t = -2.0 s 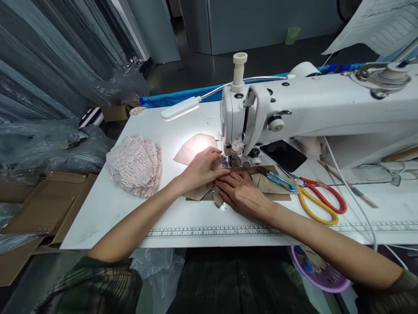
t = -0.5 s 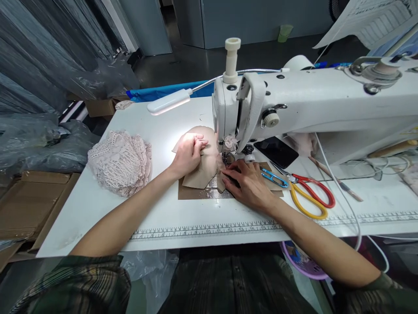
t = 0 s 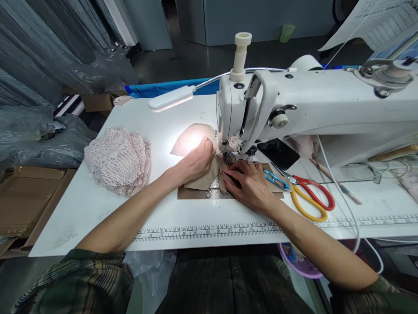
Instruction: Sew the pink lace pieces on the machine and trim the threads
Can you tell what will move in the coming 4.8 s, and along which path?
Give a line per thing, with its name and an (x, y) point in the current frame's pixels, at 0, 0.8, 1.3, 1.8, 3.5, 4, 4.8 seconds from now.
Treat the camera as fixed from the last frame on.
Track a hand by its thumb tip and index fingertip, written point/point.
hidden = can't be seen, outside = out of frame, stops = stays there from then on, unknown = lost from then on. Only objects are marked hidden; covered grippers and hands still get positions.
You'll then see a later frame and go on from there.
beige fabric cup piece: (193, 139) (208, 117) stops
beige fabric cup piece: (205, 175) (210, 176) (211, 175) (206, 162) (204, 138) stops
yellow-handled scissors: (306, 202) (306, 202) (306, 202) (306, 202) (306, 202) (306, 202) (325, 210)
red-handled scissors: (314, 191) (314, 191) (314, 191) (314, 191) (314, 191) (314, 191) (331, 204)
left hand: (213, 153)/(215, 152) (224, 175)/(219, 159) (225, 174)/(219, 158) (222, 166)/(218, 154) (217, 167)/(217, 154) (134, 169)/(130, 151) (216, 202)/(214, 203)

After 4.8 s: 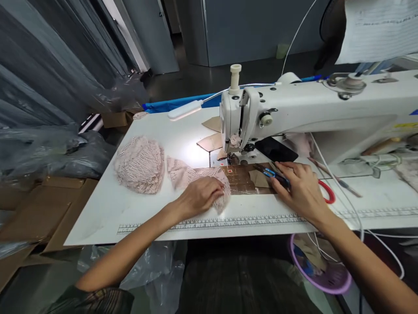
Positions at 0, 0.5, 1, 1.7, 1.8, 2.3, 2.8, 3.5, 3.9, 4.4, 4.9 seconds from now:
pink lace piece: (208, 183) (217, 194) (217, 194) (217, 194) (217, 194) (222, 197) (221, 186) (226, 196) (210, 185) (213, 183) (215, 180)
pink lace piece: (176, 170) (174, 171) (153, 159) (142, 163) hidden hidden hidden hidden hidden hidden hidden
blue thread snips: (274, 176) (285, 180) (288, 179) (291, 178) stops
yellow-handled scissors: (323, 200) (337, 204) hidden hidden hidden (319, 197) stops
red-handled scissors: (325, 191) (336, 190) hidden hidden hidden (320, 182) stops
left hand: (223, 194)/(221, 196) (182, 171)/(177, 165) (141, 157)/(150, 152) (135, 162)/(133, 150) (131, 159)/(127, 144) (219, 180)/(216, 181) (220, 180)/(218, 177) (219, 185)/(216, 172) (205, 158)/(204, 152) (223, 172)/(226, 160) (229, 198)/(229, 171)
right hand: (274, 179)/(274, 166) (287, 186)/(284, 178) (249, 187)/(240, 176) (233, 196)/(226, 190) (236, 193)/(227, 186) (242, 189)/(235, 184) (237, 183)/(229, 174) (223, 192)/(217, 181) (228, 178)/(233, 182) (232, 173)/(235, 172) (234, 173)/(234, 171)

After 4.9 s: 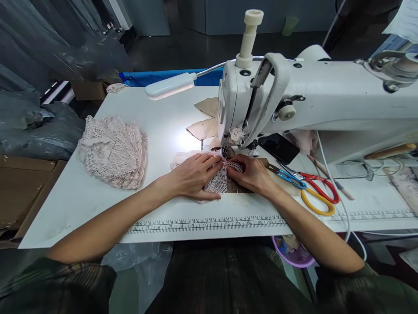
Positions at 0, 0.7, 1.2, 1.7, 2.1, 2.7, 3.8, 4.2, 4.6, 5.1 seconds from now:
pink lace piece: (206, 175) (193, 171) (198, 172) (199, 171) (198, 171) (199, 171) (198, 174) (198, 174) (198, 174) (201, 170)
left hand: (221, 198)/(223, 166) (220, 180)/(226, 173) (216, 177)/(221, 178) (216, 177)/(219, 179) (215, 177)/(220, 178) (218, 179)/(223, 179) (216, 178)/(220, 167) (216, 179)/(221, 165) (217, 178)/(221, 166) (219, 172)/(224, 162)
right hand: (228, 169)/(228, 166) (226, 181)/(220, 180) (233, 173)/(222, 165) (232, 173)/(221, 164) (236, 171)/(224, 162) (236, 172)/(223, 166) (232, 181)/(220, 177) (233, 181)/(221, 177) (232, 181)/(221, 177) (233, 178)/(222, 173)

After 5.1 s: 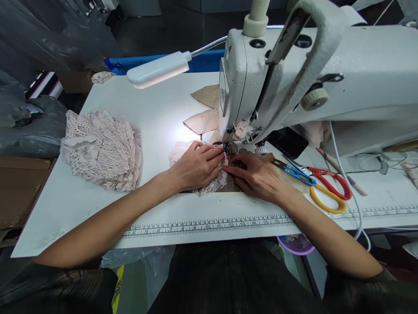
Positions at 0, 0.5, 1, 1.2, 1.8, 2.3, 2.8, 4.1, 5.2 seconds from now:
left hand: (221, 170)/(225, 159) (218, 169)/(227, 157) (219, 171)/(227, 158) (221, 172)/(226, 157) (218, 174)/(225, 159) (217, 172)/(226, 159) (219, 177)/(224, 162) (217, 183)/(222, 184) (218, 183)/(223, 183)
right hand: (236, 176)/(223, 171) (236, 175)/(224, 170) (233, 174)/(223, 169) (234, 174)/(223, 170) (237, 171)/(227, 166) (233, 173)/(223, 170) (236, 178)/(224, 174) (239, 168)/(224, 161) (237, 176)/(222, 173)

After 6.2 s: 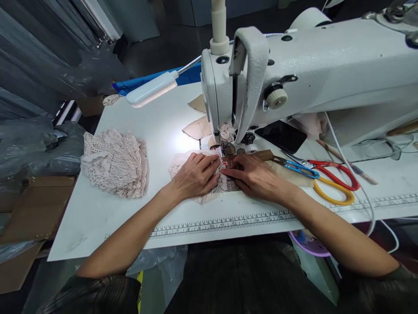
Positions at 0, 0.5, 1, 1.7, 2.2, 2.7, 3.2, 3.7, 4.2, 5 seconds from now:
pink lace piece: (198, 175) (199, 171) (200, 170) (200, 171) (200, 171) (200, 170) (200, 165) (201, 165) (198, 162) (203, 163)
left hand: (218, 176)/(221, 165) (219, 174)/(223, 163) (219, 170)/(223, 159) (220, 171)/(225, 160) (220, 172)/(224, 160) (221, 170)/(225, 161) (219, 161)/(221, 153) (216, 161)/(219, 153) (220, 166)/(222, 169) (217, 158)/(219, 159)
right hand: (236, 176)/(223, 174) (235, 175)/(223, 172) (235, 172)/(223, 171) (234, 173)/(222, 170) (235, 173)/(222, 170) (236, 174)/(223, 170) (233, 167)/(223, 159) (246, 158)/(240, 150) (243, 151)/(242, 156) (243, 153)/(240, 157)

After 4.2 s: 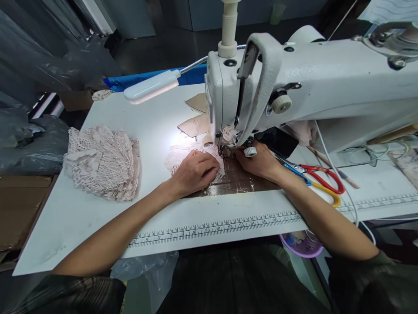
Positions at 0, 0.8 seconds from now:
left hand: (217, 169)/(219, 171) (214, 160)/(216, 161)

